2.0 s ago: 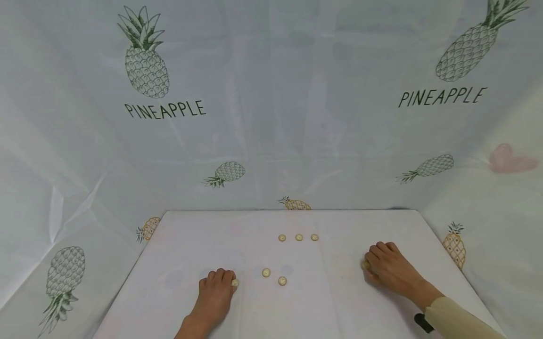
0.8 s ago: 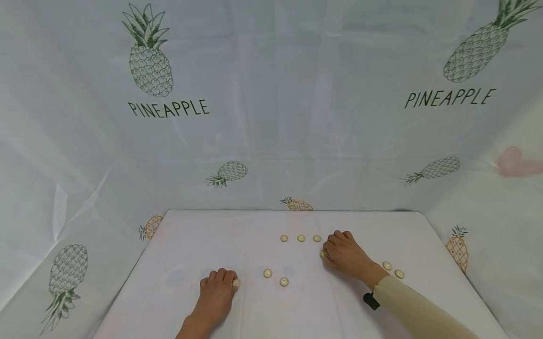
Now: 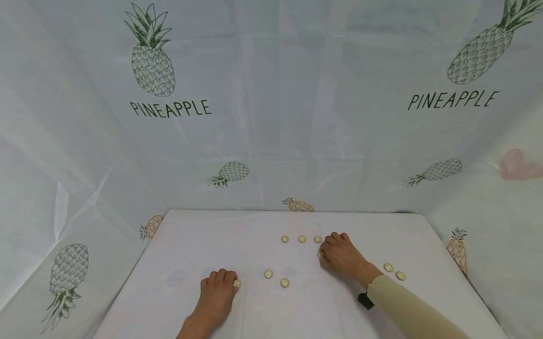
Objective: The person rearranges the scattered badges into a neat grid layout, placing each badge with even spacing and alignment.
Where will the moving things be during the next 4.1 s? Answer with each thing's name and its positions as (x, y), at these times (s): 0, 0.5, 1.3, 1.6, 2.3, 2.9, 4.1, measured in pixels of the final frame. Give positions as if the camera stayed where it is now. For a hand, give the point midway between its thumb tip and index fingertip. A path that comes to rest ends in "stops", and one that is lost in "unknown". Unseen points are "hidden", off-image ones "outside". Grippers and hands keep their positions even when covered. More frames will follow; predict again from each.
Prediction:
right hand: (326, 258) (325, 259) (325, 258) (325, 257) (361, 261) (394, 269) (395, 270)

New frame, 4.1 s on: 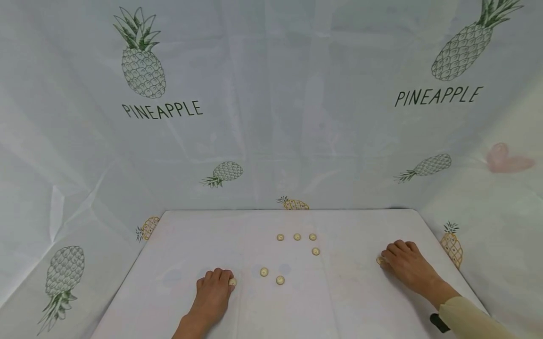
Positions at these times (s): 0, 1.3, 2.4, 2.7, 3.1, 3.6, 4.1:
round cream badge: (381, 261) (372, 256) (344, 249) (331, 248) (314, 249) (301, 249) (299, 250)
right hand: (387, 264) (380, 259) (350, 253) (337, 252) (320, 252) (306, 252) (304, 255)

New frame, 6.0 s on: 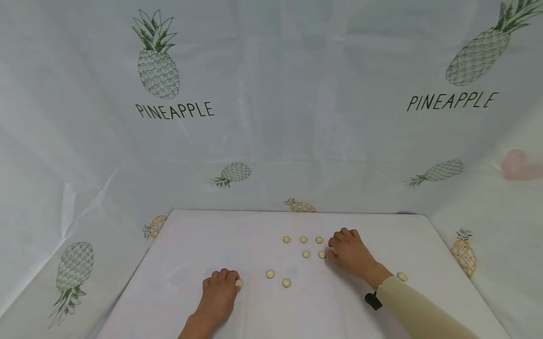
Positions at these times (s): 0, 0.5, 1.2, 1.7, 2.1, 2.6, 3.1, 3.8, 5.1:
round cream badge: (402, 276) (402, 276) (402, 276) (401, 275) (401, 275) (400, 274) (398, 274) (382, 265) (314, 247)
right hand: (333, 253) (372, 261) (410, 279) (408, 279) (407, 280) (405, 280) (406, 280) (392, 268) (318, 251)

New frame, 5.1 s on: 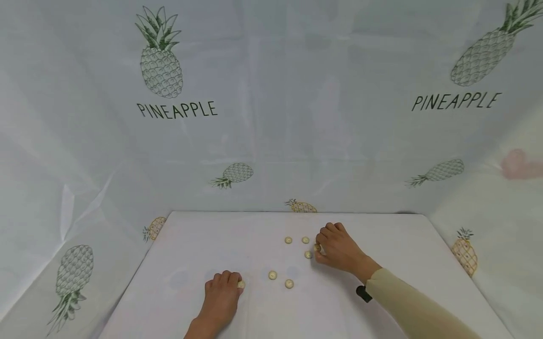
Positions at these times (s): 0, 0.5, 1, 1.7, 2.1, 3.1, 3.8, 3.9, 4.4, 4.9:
round cream badge: (317, 248) (292, 253) stops
right hand: (322, 252) (296, 256) (294, 258) (293, 258) (293, 258) (294, 257) (297, 264) (295, 268) (292, 288) (292, 291)

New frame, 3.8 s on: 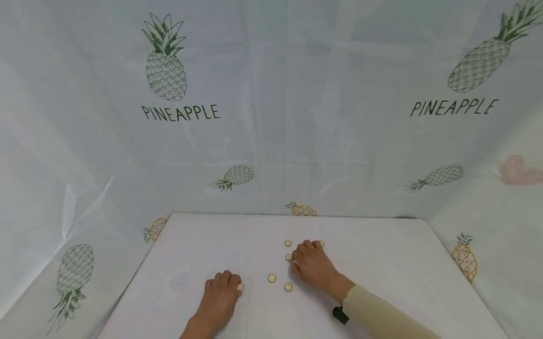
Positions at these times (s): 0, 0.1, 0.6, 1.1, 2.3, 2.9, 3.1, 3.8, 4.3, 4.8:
round cream badge: (288, 286) (288, 286) (288, 286) (289, 288) (294, 289) (293, 288) (294, 289) (292, 289) (292, 290) (300, 284)
right hand: (296, 266) (295, 270) (291, 290) (291, 293) (296, 292) (297, 294) (297, 294) (297, 294) (297, 294) (307, 289)

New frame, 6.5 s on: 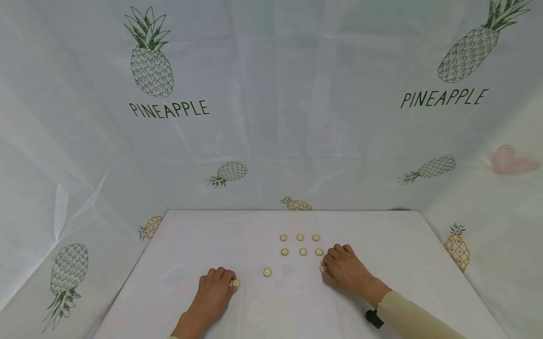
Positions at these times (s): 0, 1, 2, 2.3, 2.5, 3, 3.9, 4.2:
right hand: (329, 273) (327, 272) (275, 272) (270, 276) (269, 276) (270, 280) (271, 278) (276, 276)

